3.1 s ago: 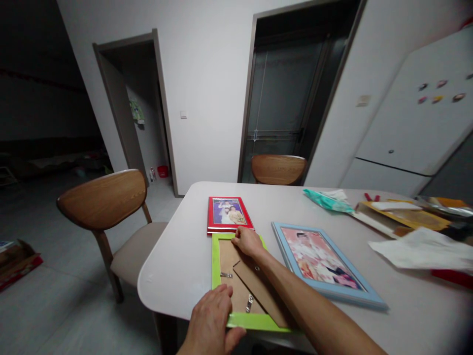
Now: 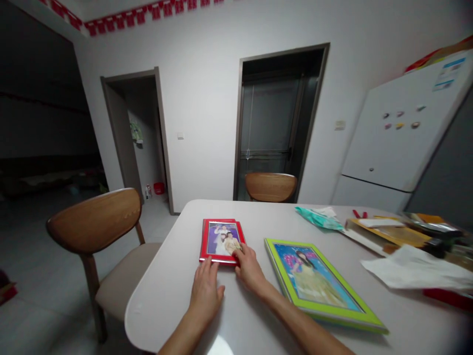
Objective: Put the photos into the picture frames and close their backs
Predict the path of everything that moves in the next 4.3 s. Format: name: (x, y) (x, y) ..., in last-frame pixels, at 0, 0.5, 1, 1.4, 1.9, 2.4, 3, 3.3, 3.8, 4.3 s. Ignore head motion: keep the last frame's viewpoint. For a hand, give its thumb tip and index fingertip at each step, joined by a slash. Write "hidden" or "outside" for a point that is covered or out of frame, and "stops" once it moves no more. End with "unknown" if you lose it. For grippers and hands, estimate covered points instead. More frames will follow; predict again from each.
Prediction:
red picture frame: (223, 240) (219, 257) (200, 289) (231, 309) stops
brown backing board with stand: hidden hidden (202, 287) (231, 304) stops
purple wedding photo with beige backing sheet: (223, 239) (218, 254) hidden hidden hidden hidden hidden hidden hidden hidden
left hand: (219, 287)/(218, 264) (225, 281)/(233, 262) (184, 285)/(176, 269) (199, 340)/(193, 310) outside/(204, 316) (206, 334)/(201, 299) (204, 323)/(204, 296) stops
right hand: (241, 267)/(233, 256) (258, 263)/(254, 250) (229, 280)/(228, 270) (252, 293)/(247, 274) (254, 292)/(248, 285) (255, 301)/(244, 286) (238, 280)/(232, 280) (224, 269)/(224, 271) (209, 292)/(209, 294) (227, 314)/(219, 308)

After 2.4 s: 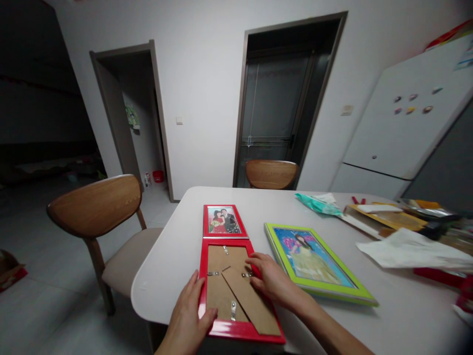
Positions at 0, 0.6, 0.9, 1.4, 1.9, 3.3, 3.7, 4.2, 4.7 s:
brown backing board with stand: (234, 282) (234, 282) (234, 282) (234, 282) (233, 283) (193, 275) (176, 284) (165, 286) (165, 286)
purple wedding photo with beige backing sheet: hidden hidden hidden hidden hidden (239, 283) (239, 283) (237, 280) (236, 272)
left hand: (209, 308)/(203, 277) (207, 297)/(207, 275) (206, 297)/(208, 274) (207, 297)/(207, 274) (207, 297)/(207, 275) (173, 269)/(175, 264) (158, 275)/(158, 268) (215, 305)/(214, 278) (268, 328)/(249, 275)
right hand: (255, 279)/(244, 265) (239, 261)/(233, 260) (226, 250)/(225, 253) (211, 271)/(211, 273) (229, 290)/(221, 285) (245, 270)/(241, 256) (260, 276)/(254, 260) (257, 264)/(259, 244) (258, 256)/(257, 234)

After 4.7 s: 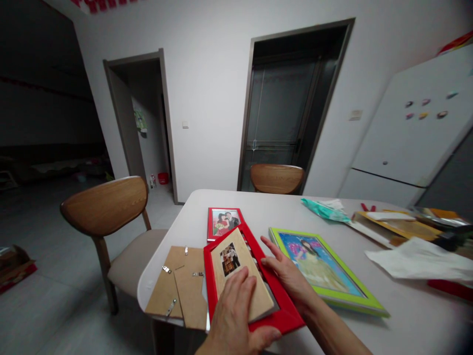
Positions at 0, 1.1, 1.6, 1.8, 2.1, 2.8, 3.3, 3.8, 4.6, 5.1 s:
red picture frame: (245, 280) (244, 290) (244, 290) (244, 290) (244, 290) (244, 290) (244, 290) (244, 290) (244, 290) (240, 283)
brown backing board with stand: (180, 282) (180, 282) (180, 282) (180, 282) (180, 282) (180, 282) (180, 282) (182, 285) (235, 283) (239, 280)
purple wedding photo with beige backing sheet: (240, 274) (208, 283) (204, 274) (206, 254) (228, 267) (246, 284) (243, 285) (246, 283) hidden hidden
left hand: (272, 330)/(254, 277) (187, 301)/(186, 278) (206, 309)/(219, 273) (201, 273)/(200, 252) (216, 279)/(210, 261) (228, 321)/(228, 289) (235, 326)/(232, 298) (172, 326)/(177, 287) (232, 324)/(230, 289) (235, 325)/(231, 296)
right hand: (262, 259)/(261, 237) (255, 276)/(249, 260) (219, 270)/(219, 245) (224, 261)/(222, 251) (246, 260)/(236, 251) (258, 269)/(246, 259) (253, 269)/(256, 263) (205, 301)/(203, 283) (265, 314)/(252, 289) (260, 314)/(250, 293)

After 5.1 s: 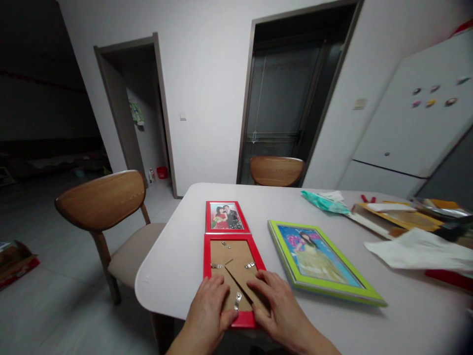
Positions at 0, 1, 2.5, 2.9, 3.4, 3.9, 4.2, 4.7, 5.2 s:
red picture frame: (237, 277) (235, 276) (232, 278) (235, 278) (235, 277) (236, 278) (241, 255) (298, 243) (321, 250)
brown backing board with stand: (236, 274) (234, 274) (233, 276) (233, 276) (233, 276) (235, 276) (235, 251) hidden hidden
purple wedding photo with beige backing sheet: hidden hidden hidden hidden hidden hidden hidden (297, 242) (320, 248)
left hand: (232, 317)/(229, 289) (232, 334)/(226, 315) (230, 335)/(227, 314) (231, 336)/(226, 313) (230, 335)/(227, 313) (232, 332)/(235, 306) (244, 303)/(240, 299) (286, 280)/(272, 252) (307, 276)/(297, 260)
right hand: (258, 306)/(247, 286) (250, 282)/(246, 266) (218, 268)/(210, 268) (223, 247)/(222, 253) (227, 242)/(228, 245) (255, 239)/(251, 235) (239, 263)/(226, 263) (317, 241)/(310, 227) (343, 246)/(335, 238)

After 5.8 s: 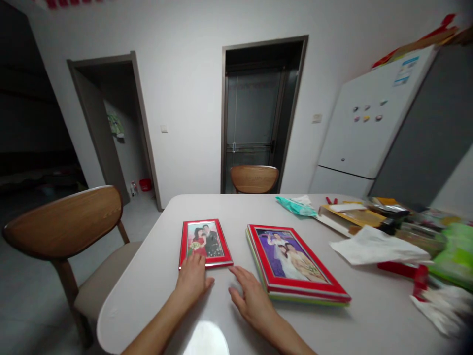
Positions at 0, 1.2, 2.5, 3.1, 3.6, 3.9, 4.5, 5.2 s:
smaller red picture frame: (204, 243) (202, 286) (205, 290) (206, 291) (206, 292) (206, 292) (205, 296) (208, 343)
smaller brown backing board with stand: hidden (202, 284) (207, 288) (207, 288) (207, 288) (207, 288) (205, 292) (190, 289)
photo of couple in red dress and dark suit: (204, 241) hidden hidden hidden hidden hidden hidden (206, 342)
left hand: (210, 278)/(208, 260) (178, 326)/(171, 299) (196, 340)/(191, 333) (195, 341)/(190, 332) (196, 339)/(191, 329) (195, 340)/(191, 332) (195, 344)/(190, 336) (185, 290)/(183, 279)
right hand: (231, 289)/(227, 269) (206, 301)/(198, 286) (192, 297)/(188, 293) (197, 263)/(197, 257) (204, 268)/(198, 260) (227, 282)/(218, 280) (210, 298)/(211, 288) (209, 285)/(197, 272)

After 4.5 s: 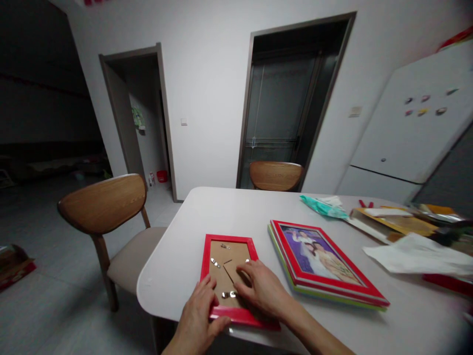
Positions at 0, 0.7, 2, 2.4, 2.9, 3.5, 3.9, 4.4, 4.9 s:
smaller red picture frame: (235, 277) (241, 317) (239, 278) (243, 281) stops
smaller brown backing board with stand: (234, 275) (227, 268) (167, 277) stops
photo of couple in red dress and dark suit: hidden (239, 316) (224, 259) (201, 273) (206, 275) (208, 241) (233, 266) (247, 275) (243, 272)
left hand: (226, 318)/(220, 310) (217, 270)/(213, 260) (229, 290)/(235, 261) (182, 285)/(180, 270) (187, 298)/(189, 280) (200, 274)/(204, 253) (220, 280)/(213, 262) (225, 308)/(224, 278) (225, 317)/(226, 285)
right hand: (238, 281)/(237, 273) (240, 268)/(227, 256) (251, 256)/(254, 233) (264, 268)/(260, 249) (248, 272)/(243, 255) (221, 253)/(220, 237) (249, 257)/(252, 242) (258, 263)/(258, 245) (256, 259)/(253, 242)

